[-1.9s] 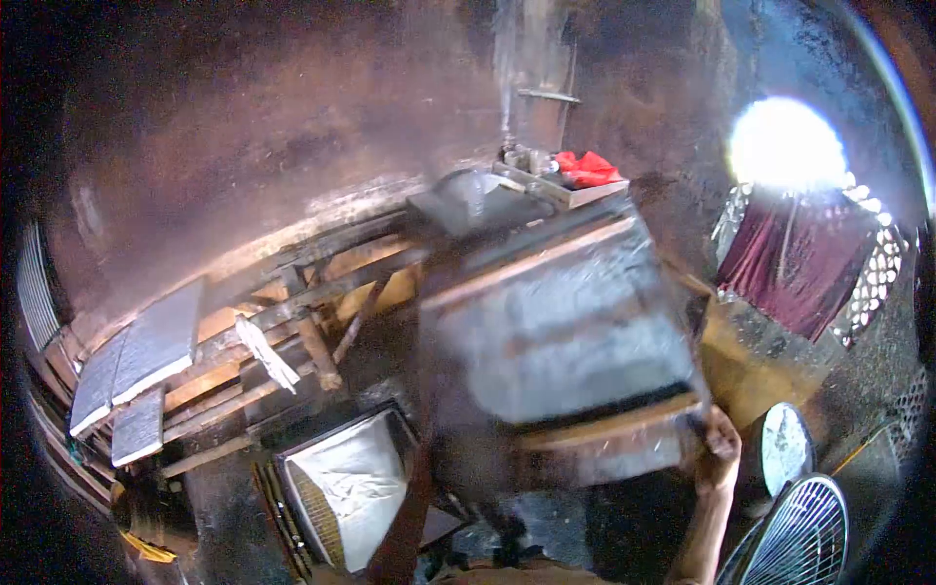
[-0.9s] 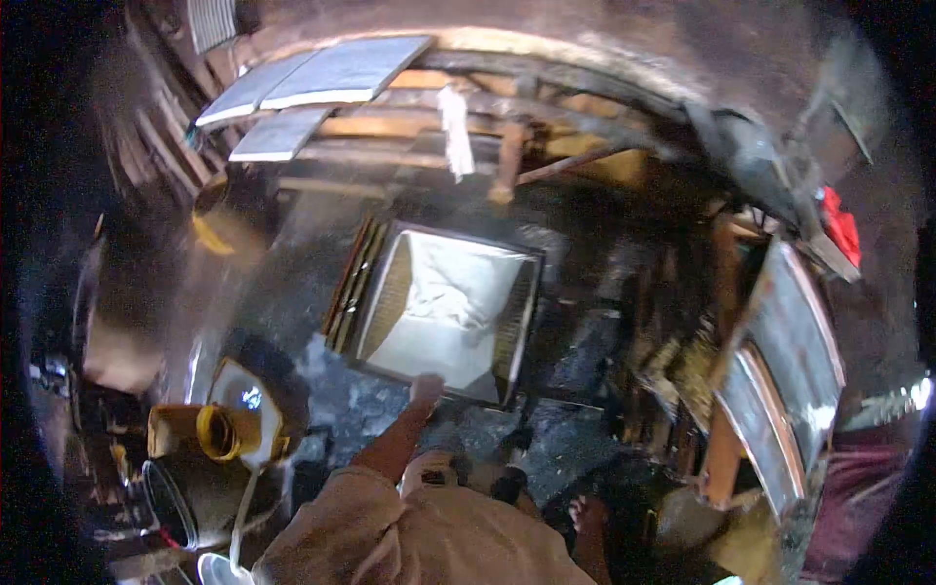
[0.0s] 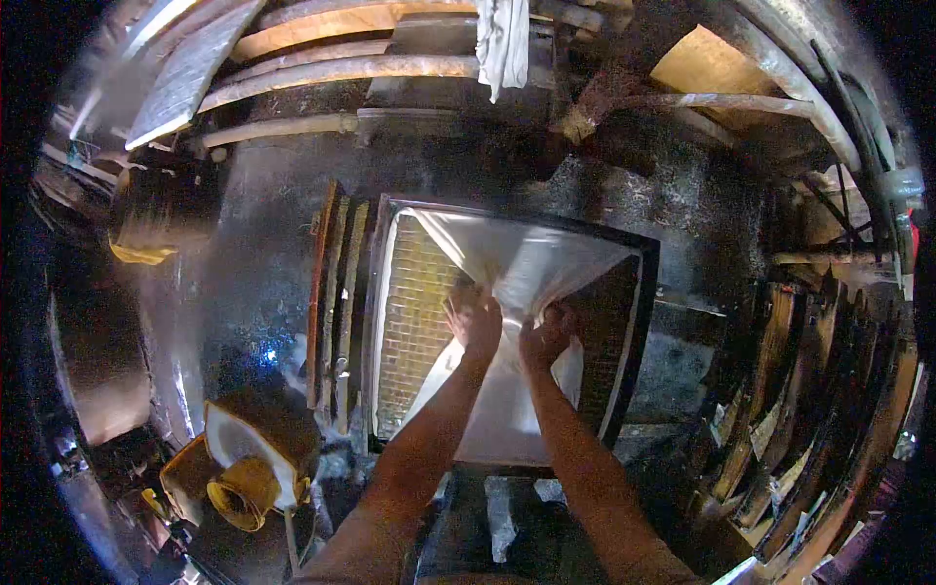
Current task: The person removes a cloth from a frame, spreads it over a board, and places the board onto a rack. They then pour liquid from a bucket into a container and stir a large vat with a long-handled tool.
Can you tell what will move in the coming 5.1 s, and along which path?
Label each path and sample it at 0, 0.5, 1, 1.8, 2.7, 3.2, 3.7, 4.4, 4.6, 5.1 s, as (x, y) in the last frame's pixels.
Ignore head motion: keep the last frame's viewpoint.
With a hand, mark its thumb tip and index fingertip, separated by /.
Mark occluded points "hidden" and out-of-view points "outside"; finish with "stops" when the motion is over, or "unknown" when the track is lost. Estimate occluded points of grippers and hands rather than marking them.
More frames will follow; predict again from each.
woven bamboo mat: (505, 329) (505, 329) (505, 329) (508, 339) (560, 309) hidden (884, 443) stops
large white cloth: (510, 322) (523, 276) (504, 461) (524, 380) (524, 380) (524, 380) (524, 380) (524, 380) (484, 349) (428, 363)
left hand: (487, 294)/(469, 285) (461, 241)/(452, 222) (479, 449)/(475, 434) (417, 387)/(390, 368) (540, 419)/(543, 369) unknown
right hand: (534, 313)/(556, 307) (612, 249)/(619, 231) (529, 447)/(528, 427) (580, 473)/(583, 469) (660, 426)/(639, 423) unknown

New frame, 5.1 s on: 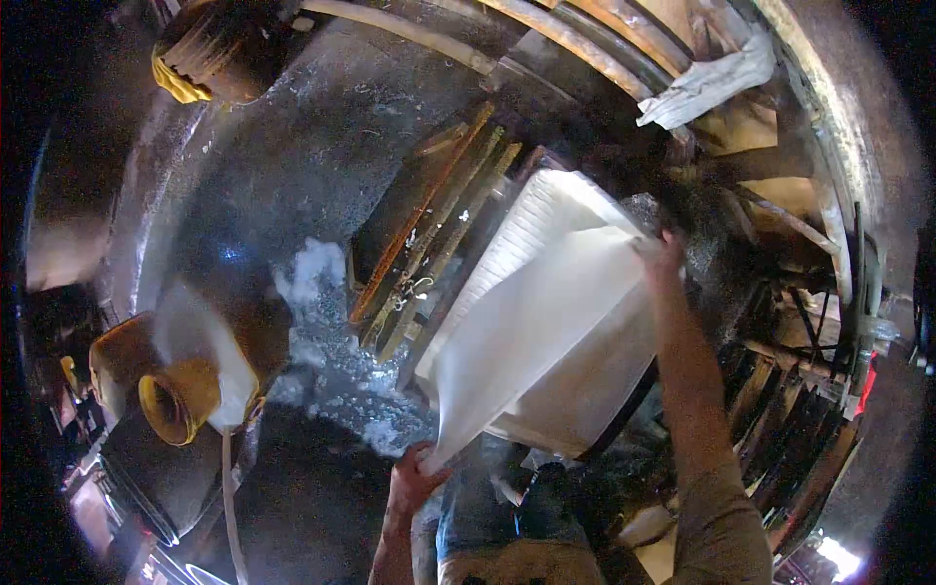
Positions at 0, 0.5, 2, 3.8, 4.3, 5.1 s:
large white cloth: (538, 314) (453, 253) (595, 328) (543, 359) (543, 311) (548, 311)
left hand: (444, 463)/(435, 450) (302, 389)/(306, 387) (570, 464)/(563, 453) (427, 458)/(436, 447) (339, 351)/(342, 350) (619, 206)/(604, 194)
right hand: (662, 231)/(647, 228) (482, 11)/(469, 21) (797, 329)/(799, 321) (567, 489)/(553, 479) (597, 468)/(593, 467) (649, 233)/(654, 235)

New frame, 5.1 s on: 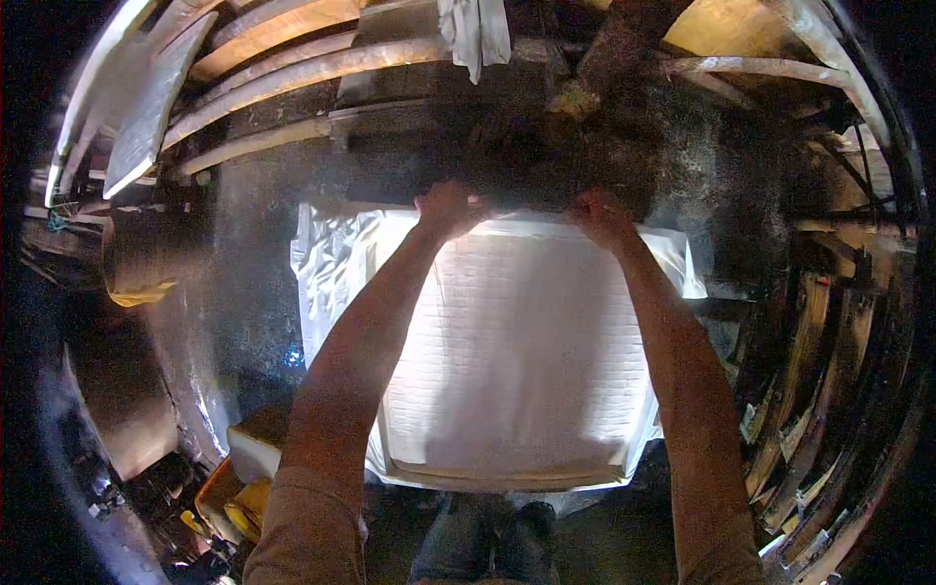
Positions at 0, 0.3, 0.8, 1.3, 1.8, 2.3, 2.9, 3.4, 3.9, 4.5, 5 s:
large white cloth: (509, 344) (512, 338) (507, 349) (501, 341) (498, 348) (453, 355) (336, 375) (307, 387) (298, 425) outside outside
brown wooden board with battens: hidden hidden hidden hidden hidden hidden (150, 424) (150, 424) (150, 424) (192, 417) (205, 432)
left hand: (495, 205)/(477, 199) (471, 173)/(461, 166) (382, 196)/(377, 188) (361, 190)/(348, 174) (397, 457)/(374, 444) (333, 456)/(330, 449) (331, 421)/(333, 421) (320, 456)/(322, 450) (333, 456)/(332, 452) (344, 432)/(347, 425) (348, 450)/(354, 440)
right hand: (564, 207)/(578, 201) (595, 184)/(594, 184) (663, 221)/(665, 204) (681, 223)/(686, 206) (641, 426)/(646, 409) (604, 425)/(603, 418) (279, 265)/(273, 258) (296, 173)/(295, 168) (325, 236)/(315, 230) (314, 249)/(308, 229) (269, 358)/(287, 333)

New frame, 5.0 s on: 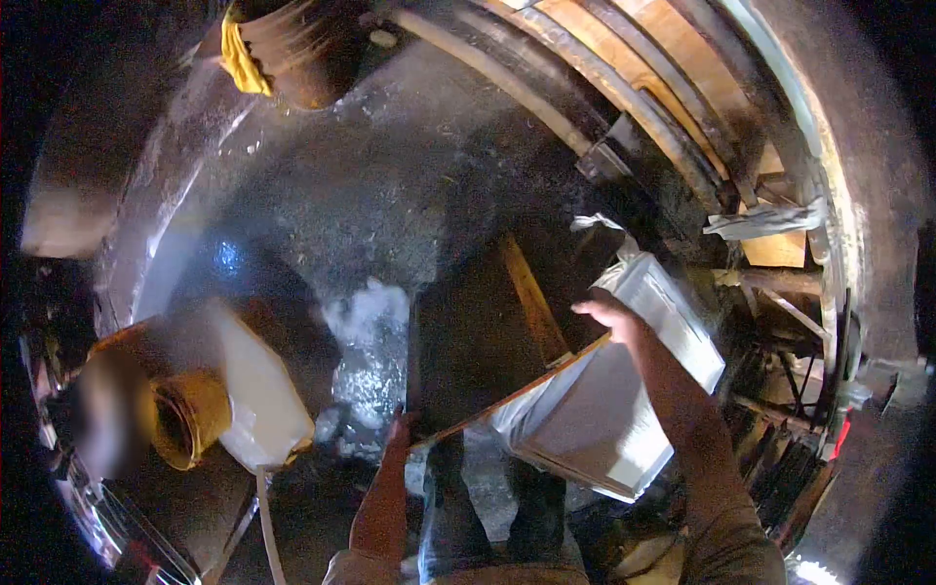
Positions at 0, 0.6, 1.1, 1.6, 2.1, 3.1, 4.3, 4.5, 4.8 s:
large white cloth: (607, 388) (607, 388) (607, 388) (607, 388) (607, 388) (607, 388) (562, 350) (565, 343) (635, 342)
brown wooden board with battens: (497, 333) (648, 437) (685, 448) (687, 429) (687, 414) (674, 402) (628, 388) stops
left hand: (414, 409)/(410, 400) (442, 446)/(436, 436) (554, 430)/(533, 425) (573, 407)/(562, 397) (633, 353)/(650, 323) (631, 336)/(646, 310) (504, 423)/(489, 419) (502, 440)/(492, 438) (554, 494)/(547, 487)
right hand: (569, 300)/(570, 287) (647, 489)/(653, 470) (663, 487)/(656, 483) (665, 466)/(667, 465) (685, 398)/(705, 388) (690, 380)/(710, 371) (615, 254)/(625, 244) (635, 230)/(642, 230) (746, 261)/(739, 261)

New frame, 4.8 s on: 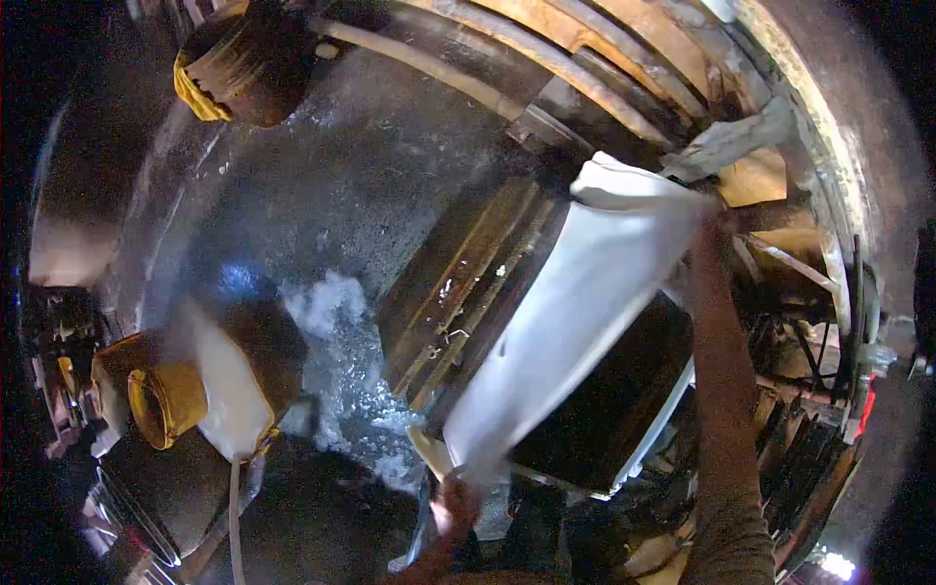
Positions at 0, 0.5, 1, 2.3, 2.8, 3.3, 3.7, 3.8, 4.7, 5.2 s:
large white cloth: (570, 307) (544, 326) (544, 326) (549, 379) (547, 368) (525, 360) (523, 317) (538, 296) (605, 379) (605, 379)
black square mold tray with grid interior: hidden hidden (546, 361) (645, 398) (616, 382) (607, 388) (607, 388) (607, 388) (609, 386) (641, 391)
left hand: (475, 484)/(467, 474) (584, 476)/(585, 458) (626, 439)/(630, 404) (527, 427)/(526, 416) (459, 420)/(442, 402) (498, 481)/(506, 463) (473, 414)/(467, 396) (580, 405)/(583, 386) (536, 352)/(502, 342) (564, 369)/(527, 345)
right hand: (706, 198)/(700, 201) (701, 362)/(694, 357) (629, 431)/(614, 425) (507, 464)/(535, 429) (537, 471)/(553, 443) (574, 497)/(582, 488) (563, 508)/(563, 502) (594, 513)/(592, 510) (669, 438)/(662, 435) (698, 450)/(688, 444)

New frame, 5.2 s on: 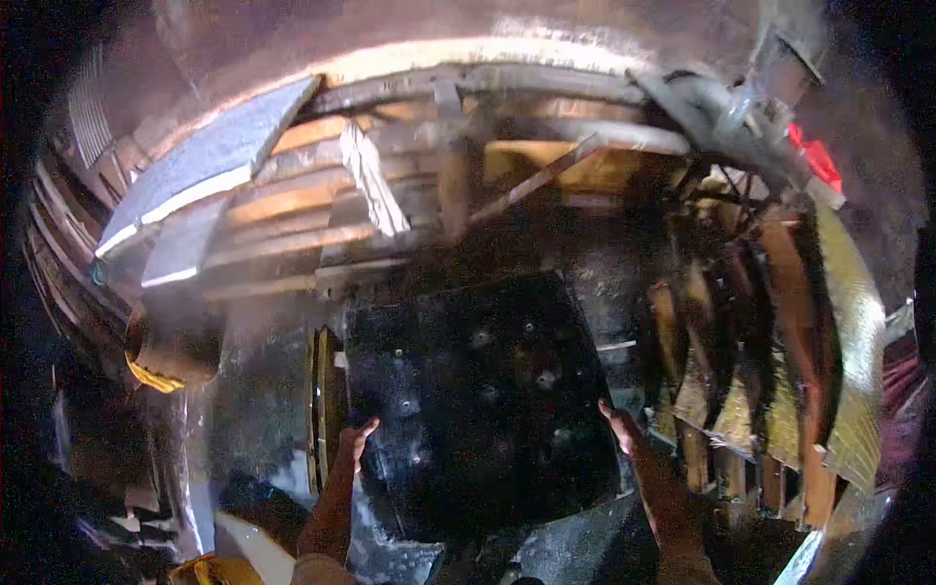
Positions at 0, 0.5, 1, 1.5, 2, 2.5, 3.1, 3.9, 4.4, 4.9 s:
large white cloth: (468, 412) (468, 412) (468, 412) (468, 412) (468, 412) (468, 412) (468, 412) (451, 431) (432, 419) (641, 368)
black square mold tray with grid interior: (483, 402) (664, 470) hidden (888, 390) (870, 389) (871, 366) (861, 294) hidden hidden hidden
left hand: (371, 426)/(363, 426) (399, 517)/(402, 501) unknown

